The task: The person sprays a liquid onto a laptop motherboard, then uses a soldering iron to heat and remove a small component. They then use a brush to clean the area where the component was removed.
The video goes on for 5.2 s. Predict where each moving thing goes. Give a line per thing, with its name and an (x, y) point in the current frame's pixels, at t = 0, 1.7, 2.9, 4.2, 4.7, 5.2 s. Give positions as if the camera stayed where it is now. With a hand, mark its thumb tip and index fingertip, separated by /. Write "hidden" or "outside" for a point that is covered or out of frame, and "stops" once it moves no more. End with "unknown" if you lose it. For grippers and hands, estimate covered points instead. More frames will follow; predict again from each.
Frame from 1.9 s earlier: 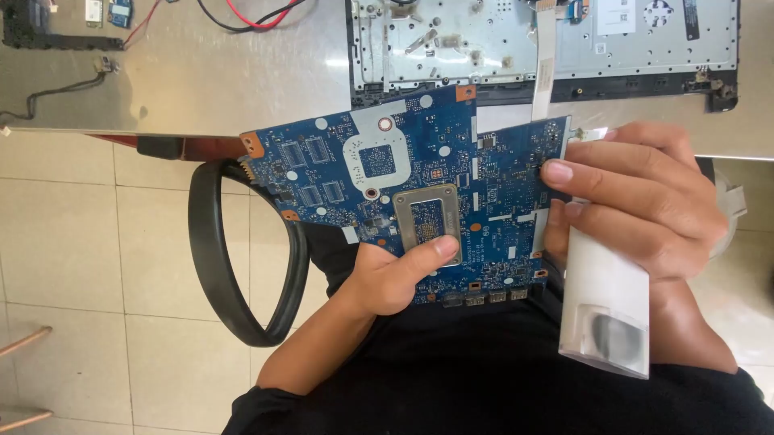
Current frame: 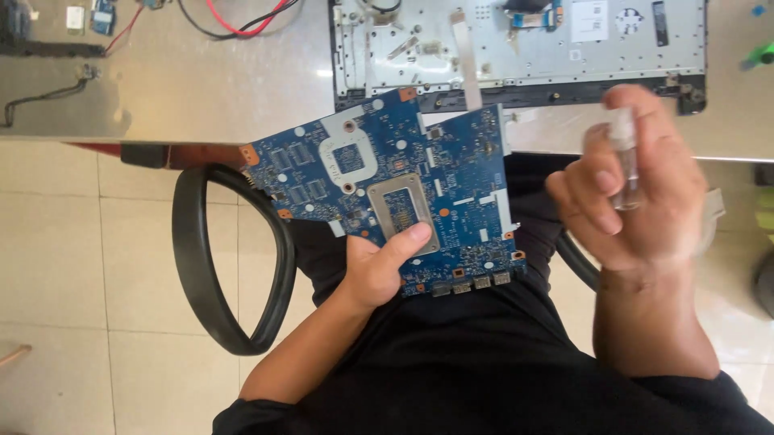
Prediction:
blue laptop motherboard: (393, 191) (403, 147) outside outside outside outside
blue-handled screwdriver: hidden (665, 17) outside outside outside outside
left hand: (421, 227)/(422, 207) (442, 208)/(447, 198) outside outside outside/(481, 7) outside/(484, 14)
right hand: (647, 123)/(615, 106) (653, 50)/(676, 27) outside outside outside outside

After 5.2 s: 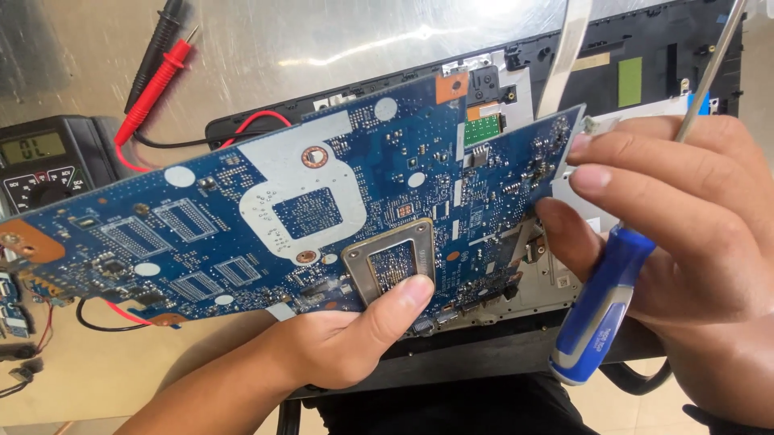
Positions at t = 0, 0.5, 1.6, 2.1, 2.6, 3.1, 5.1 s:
blue laptop motherboard: (351, 217) (357, 253) (357, 208) (346, 170) (321, 193) (332, 218) (343, 279)
blue-handled screwdriver: (641, 224) (649, 234) (664, 213) outside (705, 58) (634, 72) hidden
left hand: (418, 304)/(444, 280) (406, 333)/(447, 315) (418, 281)/(392, 332) (404, 255)/(356, 319) (387, 251)/(352, 314) (389, 268)/(379, 290) (386, 296)/(310, 352)
right hand: (553, 210)/(590, 173) (551, 175)/(566, 160) (564, 187)/(576, 157) outside (692, 158)/(727, 38) (646, 112)/(654, 83) outside

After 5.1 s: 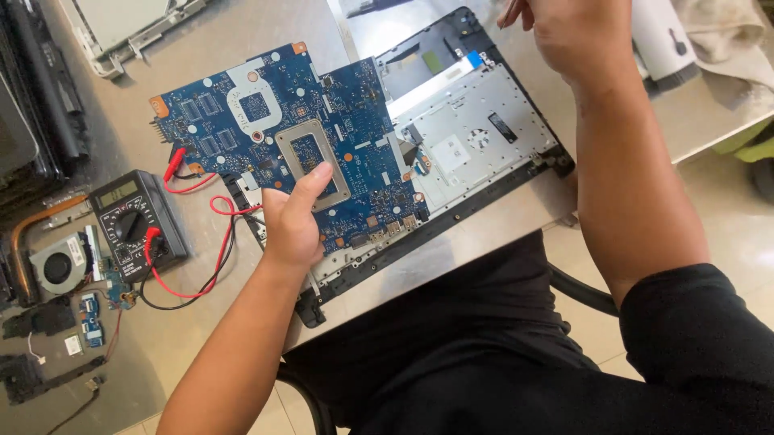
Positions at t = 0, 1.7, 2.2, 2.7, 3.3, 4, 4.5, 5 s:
blue laptop motherboard: (296, 143) (342, 220) (301, 258) (220, 273) (186, 180) (213, 191) (256, 182) (238, 186)
left hand: (327, 170)/(287, 217) (383, 271)/(369, 262) (351, 291)/(344, 288) (264, 287)/(256, 293) (211, 204)/(203, 212) (236, 217)/(227, 207) (249, 194)/(238, 190) (253, 206)/(260, 189)

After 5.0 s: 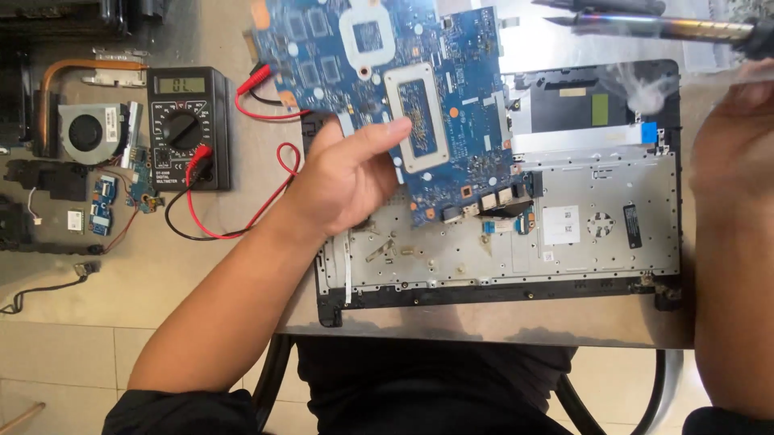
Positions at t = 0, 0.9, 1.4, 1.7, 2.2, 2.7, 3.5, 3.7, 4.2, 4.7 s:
blue laptop motherboard: (399, 97) (372, 82) (367, 79) (474, 124) (633, 149) (636, 208) (622, 232) (623, 230) (619, 211) (620, 210)
green-handled soldering iron: (726, 33) (699, 15) outside outside outside outside (753, 368) (757, 366) (759, 367) (768, 385)
left hand: (403, 129)/(417, 113) (389, 120)/(417, 118) (421, 151)/(419, 154) (476, 212)/(473, 228) (620, 219)/(570, 247) (609, 275)/(538, 266) (594, 282)/(531, 247) (600, 279)/(536, 247) (610, 258)/(584, 232) (612, 254)/(557, 214)
right hand: outside/(773, 80) outside/(709, 77) unknown

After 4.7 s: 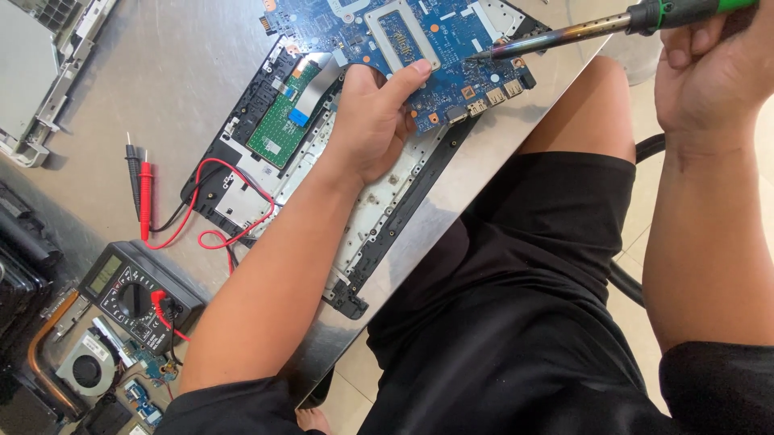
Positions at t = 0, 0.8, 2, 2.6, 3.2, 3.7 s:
green-handled soldering iron: (647, 17) (652, 17) (666, 10) (663, 9) (649, 12) (653, 8)
left hand: (424, 63)/(376, 83) (434, 70)/(413, 89) (432, 73)/(400, 81) (428, 74)/(386, 84) (427, 70)/(402, 77) (425, 66)/(399, 72)
right hand: outside/(720, 40) outside/(724, 39) outside/(742, 26) outside/(739, 30) outside/(724, 38) outside/(731, 25)

